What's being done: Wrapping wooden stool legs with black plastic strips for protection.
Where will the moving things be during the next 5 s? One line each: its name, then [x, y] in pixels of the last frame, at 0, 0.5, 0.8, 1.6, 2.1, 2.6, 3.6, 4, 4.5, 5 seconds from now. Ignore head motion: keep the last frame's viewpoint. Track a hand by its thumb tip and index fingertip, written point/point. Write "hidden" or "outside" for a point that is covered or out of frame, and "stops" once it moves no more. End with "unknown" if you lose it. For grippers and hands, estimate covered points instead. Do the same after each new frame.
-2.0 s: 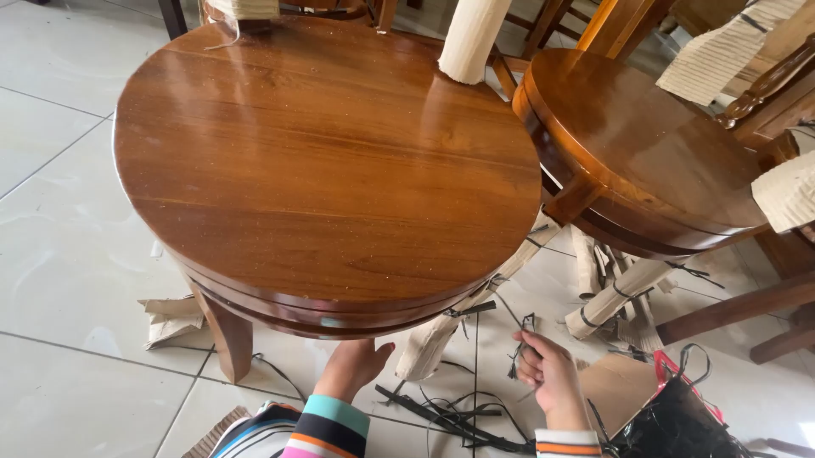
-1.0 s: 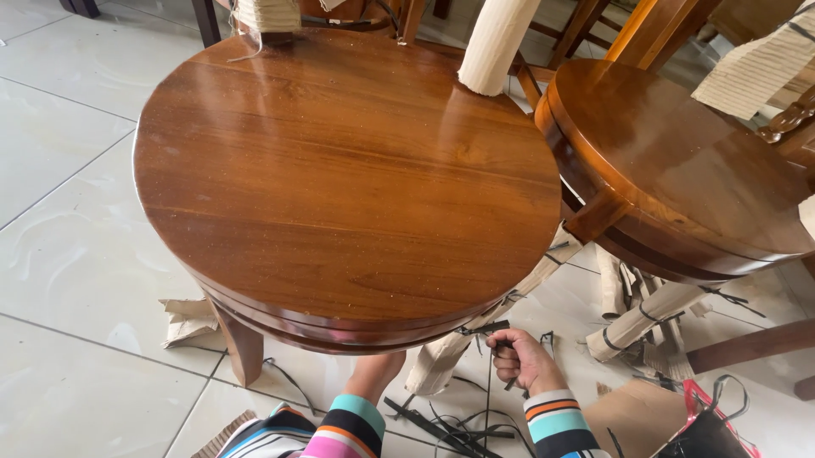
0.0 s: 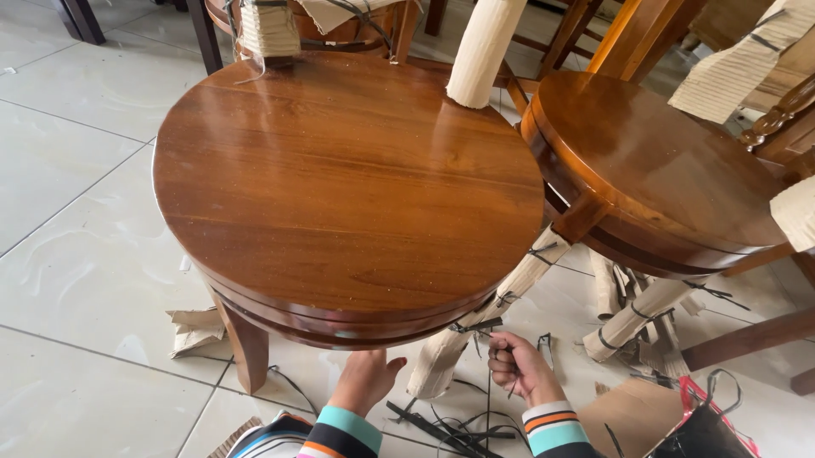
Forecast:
thin black plastic strip: [485, 335] [484, 350] [473, 348] [462, 381] [458, 380] [457, 366] [459, 364] [447, 373] [451, 383] [441, 374]
left hand: [403, 360]/[385, 330] [399, 352]/[404, 340] [379, 363]/[394, 362] [450, 391]/[460, 388] [453, 375]/[463, 376] [448, 364]/[455, 369] [448, 365]/[455, 361] [453, 391]/[461, 375] [422, 381]/[431, 382] [413, 355]/[417, 363]
right hand: [492, 333]/[507, 345] [475, 345]/[495, 347] [464, 338]/[479, 348] [479, 394]/[470, 380] [460, 405]/[453, 399] [463, 373]/[460, 377] [468, 376]/[459, 378] [465, 379]/[464, 396] [469, 391]/[463, 378] [458, 386]/[449, 394]

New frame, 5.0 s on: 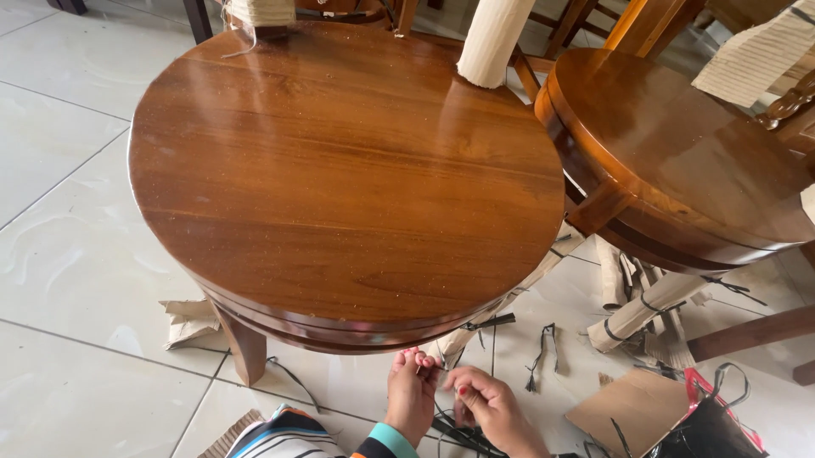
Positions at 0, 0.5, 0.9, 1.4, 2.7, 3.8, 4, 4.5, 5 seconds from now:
thin black plastic strip: [439, 370] [448, 353] [454, 350] [459, 355] stops
left hand: [411, 349]/[415, 358] [406, 353]/[402, 345] [433, 346]/[446, 358] [452, 361]/[455, 368] [454, 363]/[456, 369] [451, 367]/[454, 368] [447, 371]/[455, 369] [448, 362]/[454, 368] [458, 367]/[459, 368]
right hand: [458, 385]/[448, 392] [486, 354]/[478, 358] [479, 353]/[476, 356] [474, 380]/[477, 386] [440, 383]/[444, 405] [456, 364]/[459, 358] stops

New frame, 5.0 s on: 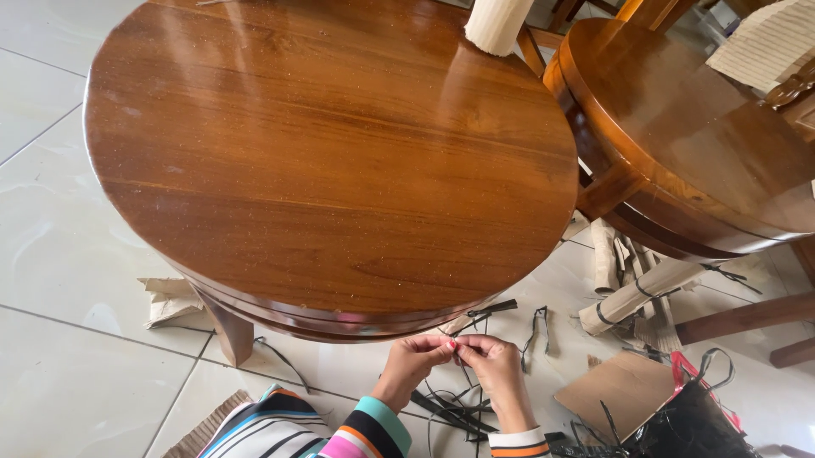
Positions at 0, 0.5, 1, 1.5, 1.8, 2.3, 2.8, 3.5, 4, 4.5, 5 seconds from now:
thin black plastic strip: hidden hidden hidden hidden hidden hidden [468, 381] [480, 396] [537, 362] [501, 329] [466, 334]
left hand: [455, 346]/[456, 347] [443, 344]/[448, 351] [418, 340]/[410, 339] [421, 425]/[434, 447] outside outside [447, 441]/[453, 444] [413, 385]/[415, 399] [408, 388]/[393, 390] [394, 360]/[381, 357] [386, 356]/[376, 350]
right hand: [454, 346]/[455, 340] [463, 353]/[461, 349] [485, 335]/[476, 332] [489, 425]/[485, 428] [458, 399]/[450, 390] [492, 387]/[486, 384] [493, 389]/[489, 394] [496, 401]/[495, 406] [560, 382]/[552, 383] [506, 345]/[502, 342] [468, 334]/[485, 348]

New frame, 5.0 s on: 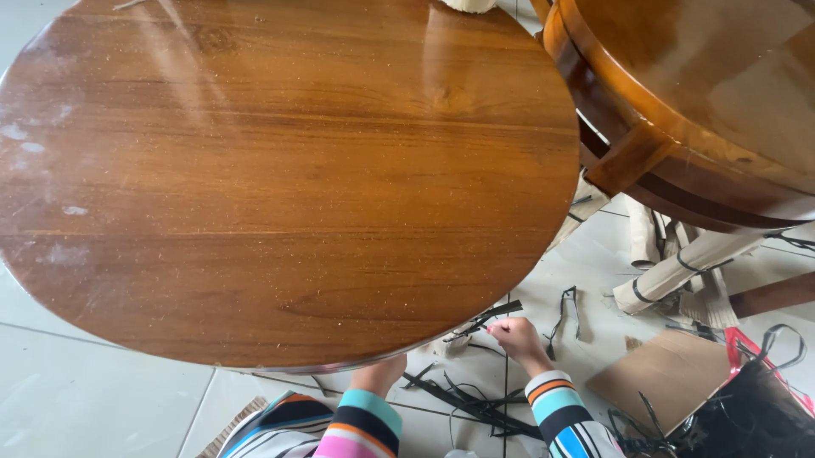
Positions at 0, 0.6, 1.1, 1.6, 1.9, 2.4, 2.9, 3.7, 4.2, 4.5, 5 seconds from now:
thin black plastic strip: [486, 328] [470, 333] [464, 353] [467, 359] [467, 359] [461, 359] [460, 360] [445, 359] [445, 356] [455, 357] [460, 359]
left hand: [403, 356]/[393, 350] [397, 358]/[398, 360] [452, 371]/[458, 372] [458, 370]/[468, 364] [451, 372]/[466, 364] [448, 376]/[459, 368] [448, 378]/[458, 371] [423, 358]/[423, 355] [424, 355]/[420, 349] [447, 359]/[450, 369] [456, 360]/[458, 367]
right hand: [489, 328]/[509, 343] [476, 336]/[471, 336] [473, 365]/[464, 365] [465, 373]/[463, 367] [478, 365]/[469, 352] [467, 377]/[453, 363] [460, 369]/[448, 360] [456, 367]/[461, 380] [482, 357]/[472, 354] [475, 357]/[476, 363] [473, 358]/[472, 365]

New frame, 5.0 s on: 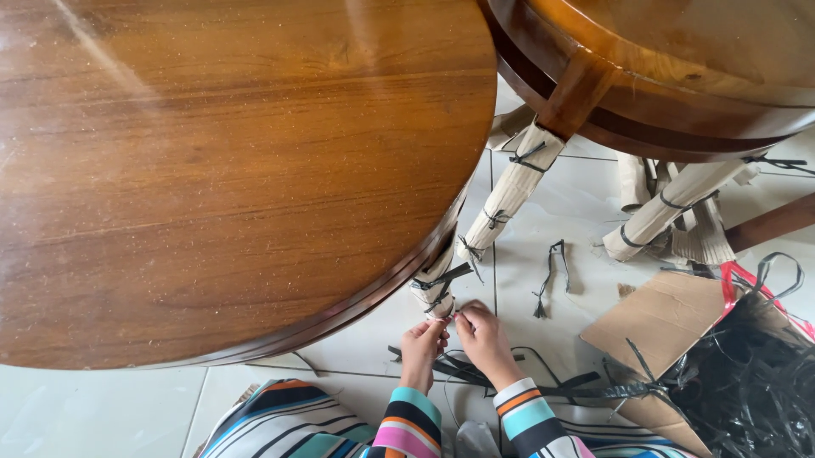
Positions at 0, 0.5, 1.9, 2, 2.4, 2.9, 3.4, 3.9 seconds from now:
right hand: [459, 315]/[460, 322] [465, 308]/[467, 317] [461, 324]/[467, 301] [453, 328]/[454, 312] [455, 324]/[451, 321] [453, 324]/[451, 318] [452, 322]/[450, 319] [452, 323]/[445, 324]

